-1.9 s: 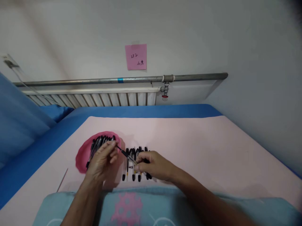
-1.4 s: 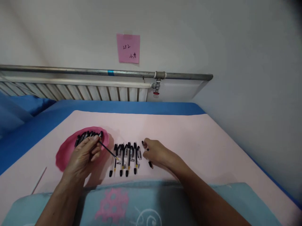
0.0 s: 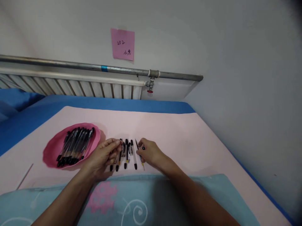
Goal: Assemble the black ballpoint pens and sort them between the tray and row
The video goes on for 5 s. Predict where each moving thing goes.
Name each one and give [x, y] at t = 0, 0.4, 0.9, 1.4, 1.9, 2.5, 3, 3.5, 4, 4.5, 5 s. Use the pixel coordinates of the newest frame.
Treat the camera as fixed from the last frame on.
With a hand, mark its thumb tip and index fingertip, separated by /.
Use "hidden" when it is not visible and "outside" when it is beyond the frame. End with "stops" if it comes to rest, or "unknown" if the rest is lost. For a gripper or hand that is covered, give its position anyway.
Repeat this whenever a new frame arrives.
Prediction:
black ballpoint pen: hidden hidden hidden hidden hidden hidden hidden hidden [88, 130] [131, 148] [129, 142]
clear and black pen cap: [143, 148] [144, 145] [144, 141] [143, 148] [142, 155] [138, 144] stops
clear and black pen cap: hidden hidden hidden hidden hidden hidden hidden hidden [89, 122] [142, 132] [142, 138]
left hand: [121, 140]/[122, 142] [132, 143]/[132, 145] [130, 134]/[134, 136] [129, 132]/[136, 134] [120, 127]/[125, 129] [113, 125]/[119, 128] [77, 123]/[77, 123] [91, 134]/[88, 138] [93, 130]/[91, 133] [135, 147]/[134, 152] [128, 136]/[127, 134]
right hand: [140, 151]/[138, 148] [137, 149]/[136, 149] [137, 141]/[136, 143] [133, 146]/[130, 147] [141, 154]/[139, 155] [142, 148]/[137, 141] [140, 145]/[136, 145] [138, 141]/[137, 142] [139, 141]/[137, 142] [145, 129]/[142, 134] [134, 142]/[135, 148]

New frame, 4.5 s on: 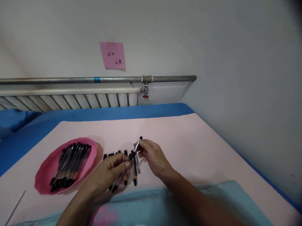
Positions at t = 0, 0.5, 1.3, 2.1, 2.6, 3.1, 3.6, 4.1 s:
black ballpoint pen: [127, 164] [125, 157] [122, 161] [122, 163] [123, 167] [123, 164] [126, 162] [140, 165]
clear and black pen cap: [138, 144] [139, 150] [140, 162] [138, 162] [138, 162] [137, 161] [135, 163] [146, 161]
left hand: [131, 162]/[130, 168] [122, 151]/[122, 148] [110, 144]/[113, 142] [112, 145]/[115, 143] [112, 145]/[115, 143] [112, 145]/[113, 143] [104, 141]/[102, 143] unknown
right hand: [141, 140]/[138, 145] [130, 157]/[132, 163] [126, 168]/[127, 172] [124, 169]/[127, 168] [125, 166]/[125, 173] [123, 169]/[126, 172] [129, 166]/[131, 167] [141, 165]/[143, 168]

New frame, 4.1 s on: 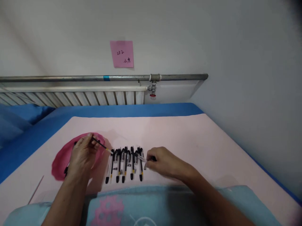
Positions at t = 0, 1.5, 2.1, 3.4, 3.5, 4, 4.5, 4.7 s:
thin pen ink refill: hidden [144, 169] [149, 165] stops
clear and black pen cap: [153, 158] [150, 159] [153, 156] [154, 155] [156, 159] [156, 153] [152, 156] [151, 158]
right hand: [149, 162]/[150, 165] [140, 166]/[139, 166] [151, 161]/[151, 160] [147, 157]/[145, 157] [153, 163]/[152, 164] [154, 158]/[152, 154] [153, 155]/[152, 156] [152, 152]/[151, 155]

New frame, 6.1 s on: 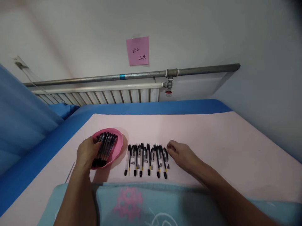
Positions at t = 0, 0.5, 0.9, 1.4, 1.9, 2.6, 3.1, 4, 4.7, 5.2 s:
black ballpoint pen: hidden hidden [157, 158] [149, 151] [150, 151] [148, 158] [147, 158] [148, 159] [152, 160] [153, 161]
clear and black pen cap: hidden hidden [167, 142] [178, 147] [166, 155] [164, 157] [162, 158] hidden [161, 155] [162, 156]
right hand: [169, 148]/[167, 151] [169, 146]/[167, 148] [164, 140]/[161, 145] [170, 140]/[171, 140] [155, 158]/[154, 162] [153, 164]/[153, 165] [153, 166]/[154, 165] [151, 164]/[151, 164] [151, 162]/[153, 162] [154, 163]/[156, 163]

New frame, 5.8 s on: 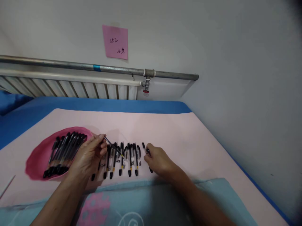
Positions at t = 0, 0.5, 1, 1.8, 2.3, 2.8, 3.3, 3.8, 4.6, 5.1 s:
black ballpoint pen: [148, 158] [142, 160] stops
thin pen ink refill: [115, 148] [120, 155] [129, 163] [148, 158] [144, 159] stops
clear and black pen cap: [148, 151] [145, 154] [148, 148] [150, 152] [152, 148] [149, 151] [134, 165] [149, 161] [149, 150] [146, 150]
left hand: [105, 136]/[103, 137] [113, 139]/[112, 141] [121, 145]/[119, 149] [124, 148]/[125, 147] [125, 150]/[127, 149] [124, 147]/[129, 148] [126, 147]/[135, 151] [124, 145]/[130, 148] stops
right hand: [148, 155]/[146, 154] [143, 156]/[144, 158] [143, 152]/[143, 154] [147, 154]/[147, 155] [148, 149]/[148, 152] [148, 153]/[145, 155] [131, 166]/[128, 163] [149, 164]/[149, 167] [151, 151]/[151, 154] [147, 148]/[146, 149]

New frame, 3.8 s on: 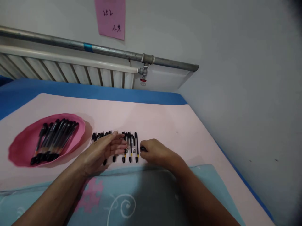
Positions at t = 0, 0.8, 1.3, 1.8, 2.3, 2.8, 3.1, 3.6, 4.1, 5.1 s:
black ballpoint pen: hidden hidden hidden hidden hidden hidden hidden hidden [72, 125] [121, 150]
clear and black pen cap: [143, 149] [144, 139] [140, 139] [140, 139] [141, 140] stops
clear and black pen cap: hidden hidden hidden hidden hidden hidden hidden hidden [76, 110] [90, 145]
left hand: [118, 133]/[124, 135] [118, 133]/[124, 136] [118, 133]/[123, 136] [90, 122]/[92, 124] [70, 119]/[73, 123] [64, 120]/[63, 121] [48, 123]/[48, 123] [58, 126]/[54, 132] [76, 120]/[76, 119] [103, 128]/[105, 126]
right hand: [143, 151]/[143, 154] [146, 140]/[145, 142] [142, 137]/[141, 137] [141, 138]/[140, 140] [146, 146]/[145, 151] [143, 141]/[142, 141] [145, 139]/[142, 140] [144, 136]/[143, 140] [141, 134]/[138, 138] [122, 154]/[122, 158]

